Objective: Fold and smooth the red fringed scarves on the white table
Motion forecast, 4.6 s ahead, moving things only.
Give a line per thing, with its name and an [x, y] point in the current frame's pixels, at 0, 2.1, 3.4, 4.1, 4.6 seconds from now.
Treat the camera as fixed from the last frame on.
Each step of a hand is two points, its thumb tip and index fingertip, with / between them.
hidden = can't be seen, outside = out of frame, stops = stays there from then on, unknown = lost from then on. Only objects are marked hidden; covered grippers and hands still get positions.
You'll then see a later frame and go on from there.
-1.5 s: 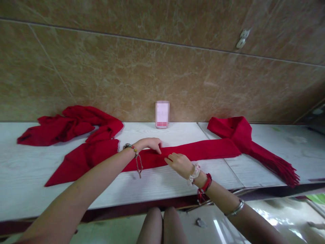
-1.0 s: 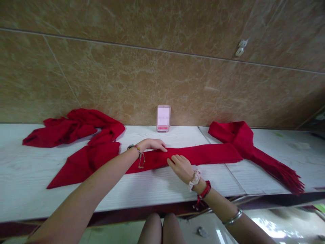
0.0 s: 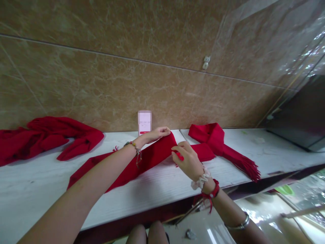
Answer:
red fringed scarf: [157, 152] [192, 155] [163, 154] [164, 159] [163, 166]
left hand: [173, 134]/[169, 136] [191, 158]/[196, 152] [191, 160]/[194, 153] [135, 146]/[138, 141] [136, 151]/[140, 148]
right hand: [175, 151]/[171, 151] [201, 145]/[199, 139] [194, 149]/[191, 143] [155, 148]/[154, 141] [149, 162]/[148, 154]

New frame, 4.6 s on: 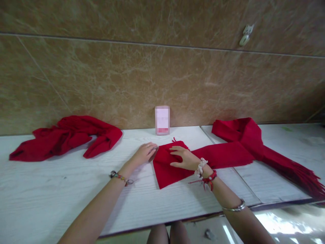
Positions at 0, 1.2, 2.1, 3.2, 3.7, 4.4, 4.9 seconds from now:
red fringed scarf: [185, 169] [194, 160] [182, 154] [183, 162] [172, 164] [175, 164] [173, 167]
left hand: [154, 150]/[158, 147] [157, 151]/[160, 144] [163, 132]/[161, 137] [114, 149]/[110, 148] [121, 158]/[121, 144] [105, 155]/[107, 150] [79, 174]/[89, 171]
right hand: [170, 164]/[168, 155] [193, 150]/[197, 148] [193, 142]/[193, 140] [190, 144]/[189, 146] [171, 165]/[164, 151] [175, 158]/[170, 156] [171, 163]/[164, 157]

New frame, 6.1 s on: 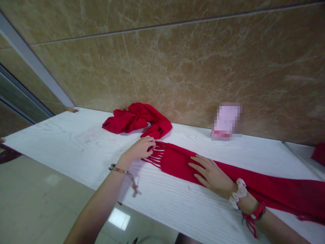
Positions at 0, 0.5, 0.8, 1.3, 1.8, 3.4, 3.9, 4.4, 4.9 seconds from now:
red fringed scarf: [236, 176] [246, 179] [250, 181] [252, 184] [254, 187] [275, 193] [278, 198] [274, 198] [260, 192]
left hand: [151, 149]/[153, 151] [147, 151]/[151, 153] [155, 164]/[159, 165] [147, 166]/[156, 164] [142, 156]/[147, 156] [157, 159]/[160, 162] [155, 171]/[158, 174] [154, 172]/[160, 175] [190, 184]/[197, 173]
right hand: [195, 173]/[187, 165] [194, 173]/[187, 165] [194, 173]/[187, 165] [194, 173]/[187, 164] [196, 169]/[188, 160] [216, 180]/[207, 177] [220, 190]/[211, 189] [219, 196]/[209, 193] [213, 194]/[205, 177]

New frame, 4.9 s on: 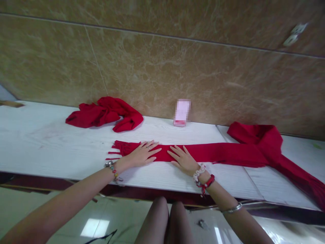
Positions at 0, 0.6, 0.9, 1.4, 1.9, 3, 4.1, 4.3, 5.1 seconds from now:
red fringed scarf: [196, 152] [186, 153] [191, 151] [186, 152] [187, 153] [193, 151] [186, 151] stops
left hand: [156, 158]/[162, 150] [152, 157]/[155, 146] [163, 156]/[164, 144] [168, 154]/[169, 144] [174, 156]/[175, 145] [148, 154]/[153, 145] [163, 155]/[168, 146] [162, 154]/[167, 147] [184, 148]/[182, 148]
right hand: [171, 161]/[167, 151] [192, 155]/[192, 146] [170, 157]/[169, 146] [197, 152]/[197, 143] [200, 156]/[199, 146] [171, 155]/[170, 145] [239, 152]/[234, 145] [253, 152]/[246, 148] [193, 158]/[191, 159]

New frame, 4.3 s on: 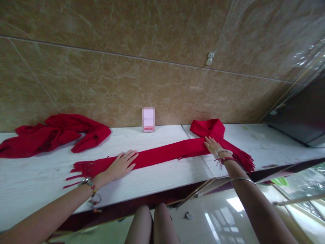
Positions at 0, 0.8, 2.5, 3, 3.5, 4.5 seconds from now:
red fringed scarf: [157, 155] [156, 156] [181, 138] [194, 145] [197, 145] [198, 145]
left hand: [133, 164]/[138, 155] [153, 153]/[152, 153] [185, 122]/[184, 116] [179, 160]/[186, 145] [182, 142]/[190, 137] [197, 150]/[195, 140]
right hand: [205, 143]/[202, 141] [162, 160]/[160, 161] [196, 129]/[186, 127] unknown

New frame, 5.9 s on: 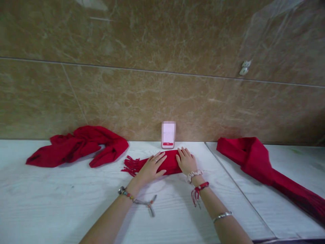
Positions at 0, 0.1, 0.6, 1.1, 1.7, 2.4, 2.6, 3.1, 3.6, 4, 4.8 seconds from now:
red fringed scarf: [170, 163] [170, 163] [163, 164] [163, 162] [169, 161] [175, 161] stops
left hand: [164, 171]/[167, 157] [163, 171]/[167, 157] [151, 168]/[155, 157] [141, 163]/[137, 163] [143, 146]/[141, 150] [169, 162]/[169, 150] [169, 153]/[171, 146] [165, 154]/[166, 147] [165, 167]/[168, 155] [169, 166]/[169, 153] [167, 168]/[167, 161]
right hand: [177, 155]/[177, 149] [177, 155]/[176, 148] [171, 159]/[168, 153] [143, 174]/[138, 170] [149, 159]/[146, 156] [183, 156]/[189, 155] [184, 155]/[189, 148] [184, 158]/[186, 146] [194, 155]/[192, 146] [183, 156]/[177, 152] [179, 159]/[172, 154]

